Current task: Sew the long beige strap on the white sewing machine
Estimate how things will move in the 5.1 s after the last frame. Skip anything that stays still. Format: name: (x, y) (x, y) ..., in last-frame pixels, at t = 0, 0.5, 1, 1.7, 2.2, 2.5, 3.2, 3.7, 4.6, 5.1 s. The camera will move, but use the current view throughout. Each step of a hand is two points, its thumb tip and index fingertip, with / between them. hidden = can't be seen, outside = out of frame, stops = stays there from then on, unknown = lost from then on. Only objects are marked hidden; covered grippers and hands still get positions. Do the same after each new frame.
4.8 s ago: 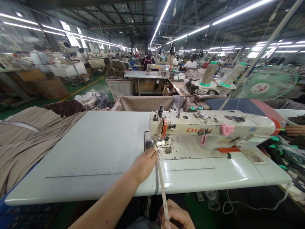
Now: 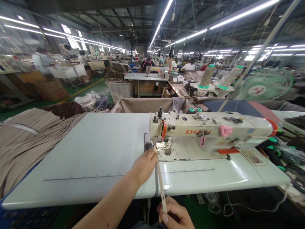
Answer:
right hand: (162, 215)/(159, 223) (162, 201)/(158, 205) (163, 206)/(159, 216) (163, 214)/outside outside (161, 207)/(158, 208) (163, 210)/(158, 223) (164, 211)/(159, 227) (162, 213)/(156, 227) (163, 217)/outside

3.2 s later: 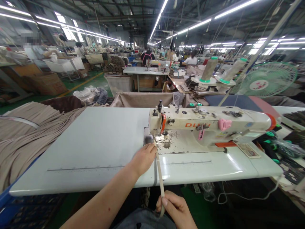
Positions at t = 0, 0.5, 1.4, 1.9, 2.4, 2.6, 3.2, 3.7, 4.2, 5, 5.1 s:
right hand: (162, 197)/(157, 208) (162, 197)/(158, 212) (161, 199)/(155, 212) (161, 203)/(155, 215) (160, 194)/(156, 199) (161, 197)/(156, 205) (161, 198)/(157, 207) (161, 198)/(156, 207) (162, 200)/(156, 213) (162, 196)/(158, 204) (162, 197)/(158, 205)

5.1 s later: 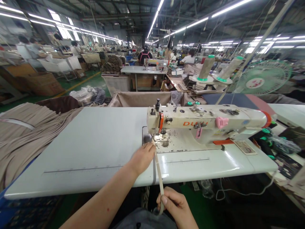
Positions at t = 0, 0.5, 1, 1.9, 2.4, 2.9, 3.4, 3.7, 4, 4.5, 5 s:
right hand: (161, 195)/(157, 203) (161, 196)/(156, 207) (160, 198)/(156, 211) (158, 186)/(155, 190) (160, 190)/(156, 198) (160, 191)/(155, 201) (159, 194)/(156, 204) (160, 197)/(156, 209) (157, 193)/(157, 196) (161, 188)/(156, 197) (161, 191)/(156, 201)

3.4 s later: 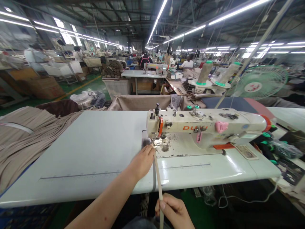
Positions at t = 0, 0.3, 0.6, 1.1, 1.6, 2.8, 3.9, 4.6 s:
right hand: (159, 202)/(155, 213) (160, 205)/(156, 218) (157, 201)/(157, 204) (161, 196)/(156, 206) (161, 199)/(156, 210) (159, 213)/(156, 220) (160, 187)/(155, 197) (158, 194)/(154, 204)

